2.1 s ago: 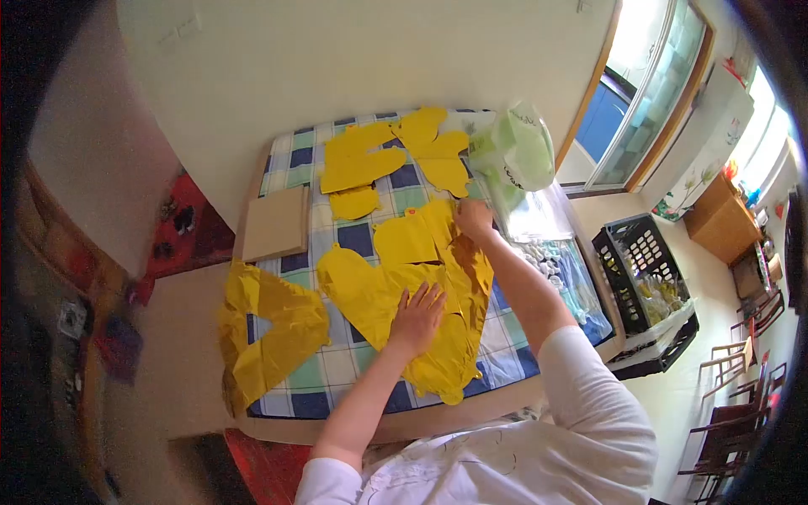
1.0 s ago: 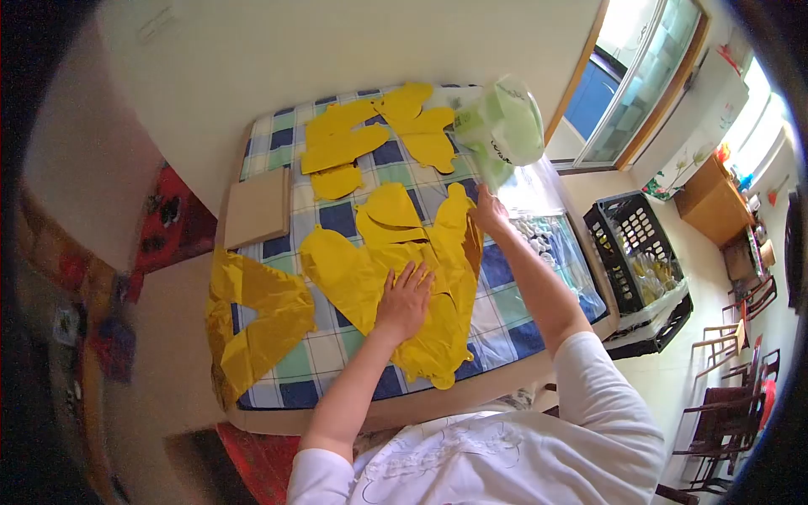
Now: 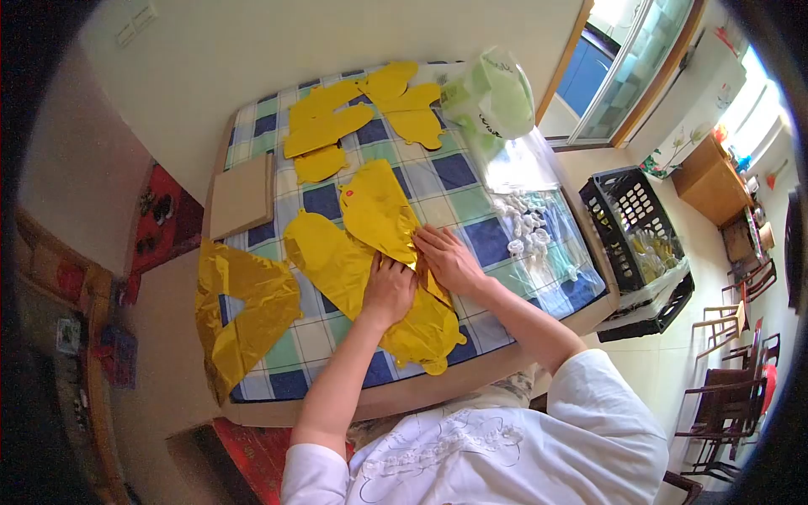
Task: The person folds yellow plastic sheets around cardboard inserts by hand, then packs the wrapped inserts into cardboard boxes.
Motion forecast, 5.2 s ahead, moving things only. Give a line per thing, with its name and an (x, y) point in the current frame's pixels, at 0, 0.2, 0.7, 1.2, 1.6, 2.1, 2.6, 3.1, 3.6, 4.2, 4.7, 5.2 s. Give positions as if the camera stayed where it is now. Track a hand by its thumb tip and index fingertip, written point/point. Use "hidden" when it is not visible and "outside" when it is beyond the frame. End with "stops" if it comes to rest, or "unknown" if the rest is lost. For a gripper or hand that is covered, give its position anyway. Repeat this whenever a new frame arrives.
left hand: (415, 279)/(413, 256) (415, 279)/(413, 255) (389, 233)/(391, 221) (406, 235)/(412, 213) (406, 232)/(412, 212) (403, 244)/(403, 230) (410, 306)/(410, 296) (414, 278)/(414, 265) (412, 278)/(416, 262) (411, 279)/(412, 266) (309, 268)/(302, 259) (303, 238)/(321, 227)
right hand: (430, 254)/(419, 234) (430, 252)/(421, 231) (427, 260)/(417, 240) (428, 260)/(416, 241) (465, 294)/(446, 278) (461, 296)/(436, 280) (461, 298)/(434, 284) (457, 298)/(432, 287) (481, 331)/(453, 321) (403, 236)/(393, 213) stops

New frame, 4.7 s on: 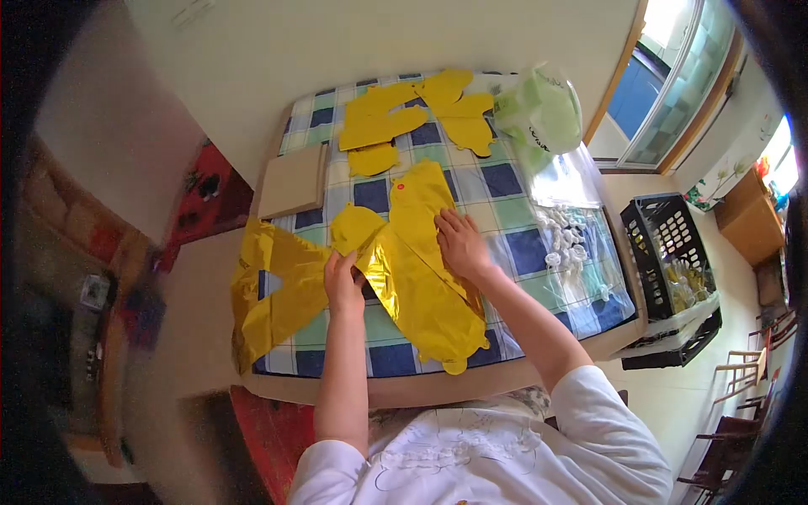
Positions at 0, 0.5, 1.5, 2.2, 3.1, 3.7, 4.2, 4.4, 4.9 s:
yellow foil balloon sheet: (423, 263) (427, 260) (436, 262) (440, 264) (434, 260) (433, 258) (434, 261) (436, 265) (440, 264)
left hand: (352, 255)/(346, 246) (350, 226)/(368, 218) (431, 248)/(413, 207) (436, 247)/(432, 226) (404, 237)/(398, 217) (405, 232)/(406, 220) (413, 240)/(412, 224) (428, 257)/(426, 234) (434, 260)/(426, 233)
right hand: (442, 237)/(439, 219) (441, 236)/(440, 218) (441, 238)/(440, 219) (444, 241)/(441, 221) (441, 244)/(437, 219) (443, 244)/(437, 221) (442, 243)/(438, 222) (442, 245)/(438, 222) (464, 222)/(462, 198)

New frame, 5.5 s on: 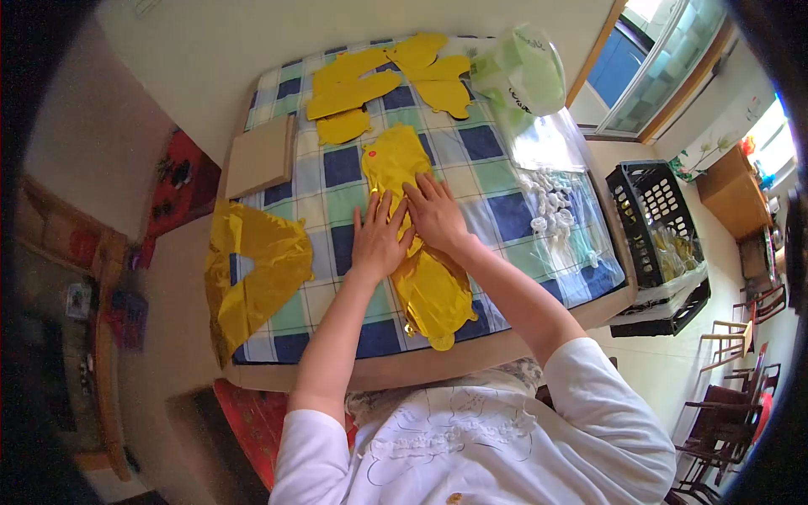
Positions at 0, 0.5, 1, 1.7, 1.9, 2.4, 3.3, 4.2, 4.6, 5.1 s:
left hand: (412, 229)/(402, 199) (413, 268)/(402, 236) (416, 334)/(408, 337) (395, 285)/(390, 258) (397, 306)/(395, 278) (409, 330)/(406, 299) (385, 220)/(376, 196) (393, 215)/(386, 193) (321, 182)/(310, 157) (285, 181)/(274, 171)
right hand: (411, 205)/(409, 184) (410, 207)/(408, 184) (411, 205)/(408, 183) (411, 206)/(409, 183) (411, 206)/(409, 183) (410, 206)/(409, 183) (411, 206)/(409, 183) (443, 188)/(440, 167) (430, 200)/(424, 182) (429, 200)/(424, 181)

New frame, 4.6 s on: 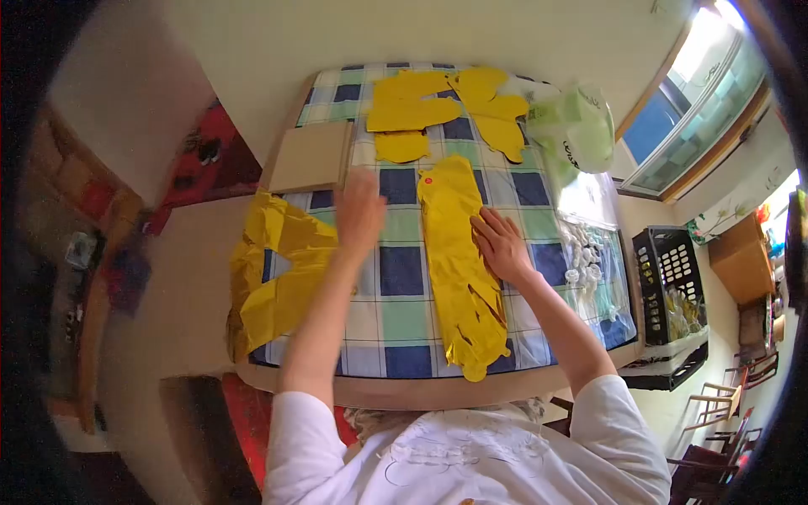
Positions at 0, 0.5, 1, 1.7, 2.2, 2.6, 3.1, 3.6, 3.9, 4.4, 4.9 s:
brown cardboard insert: (311, 157) (310, 154) (311, 154) (312, 154) (311, 153) (429, 194) (434, 252) (430, 251) stops
left hand: (378, 199)/(371, 171) (338, 188)/(328, 175) (333, 171)/(324, 173) (325, 177)/(322, 184) (319, 172)/(315, 166) (405, 247)/(414, 233) (402, 312)/(414, 304) (430, 302)/(430, 283) (412, 226)/(409, 210) (422, 211)/(418, 210) (419, 219)/(417, 217)
right hand: (481, 238)/(477, 219) (480, 238)/(477, 218) (481, 239)/(479, 219) (481, 239)/(478, 218) (482, 239)/(480, 218) (480, 243)/(477, 218) (490, 240)/(481, 214) (473, 258)/(464, 231) (460, 275)/(451, 252) stops

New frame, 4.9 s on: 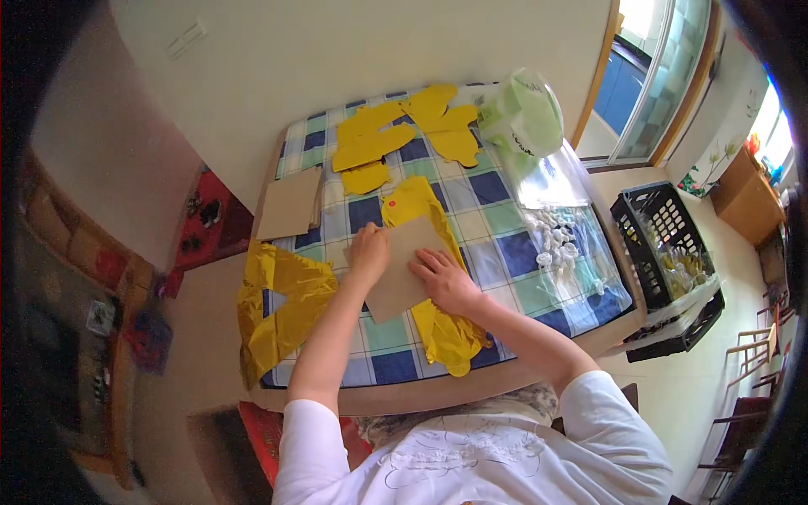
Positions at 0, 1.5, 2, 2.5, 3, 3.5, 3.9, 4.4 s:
brown cardboard insert: (401, 269) (400, 265) (395, 269) (399, 268) (413, 276) (398, 237) (387, 231) (453, 252)
brown cardboard insert: hidden hidden hidden hidden hidden (347, 246) (316, 232) (302, 216)
left hand: (385, 239)/(384, 238) (387, 231)/(384, 228) (372, 243)/(367, 232) (353, 265)/(349, 260) (362, 288)/(368, 287) (363, 309)/(376, 305) (311, 262)/(316, 268) (238, 256)/(237, 260)
right hand: (429, 284)/(414, 262) (428, 283)/(415, 261) (431, 284)/(420, 261) (432, 289)/(426, 272) (446, 256)/(442, 246) (438, 220)/(427, 225) (445, 213)/(441, 224) (504, 261)/(498, 262)

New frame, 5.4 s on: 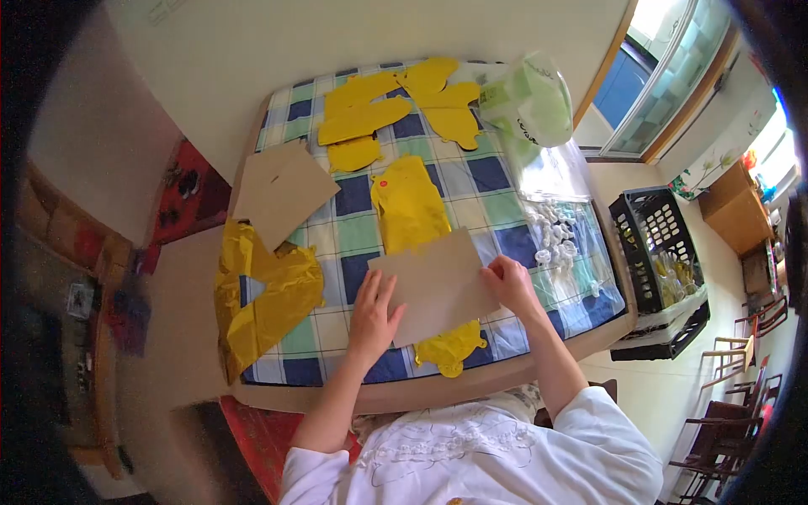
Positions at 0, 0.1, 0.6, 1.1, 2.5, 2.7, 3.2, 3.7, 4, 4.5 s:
yellow foil balloon sheet: (414, 221) (414, 221) (414, 221) (408, 209) (436, 291) (436, 293) (436, 293) (438, 293) stops
brown cardboard insert: (432, 288) (435, 279) stops
left hand: (403, 307)/(392, 277) (405, 298)/(394, 269) (434, 296)/(430, 265) (434, 295)/(429, 265) (433, 305)/(423, 263) (393, 290)/(391, 262) (387, 287)/(388, 262) (430, 270)/(419, 240) (429, 270)/(419, 242) (430, 270)/(426, 241)
right hand: (484, 273)/(491, 271) (488, 267)/(493, 262) (449, 269)/(442, 245) (435, 208)/(443, 192) (420, 261)/(409, 244) (420, 264)/(408, 246) (422, 268)/(411, 247) (436, 256)/(427, 242) (467, 300)/(460, 291) (463, 261)/(470, 252)

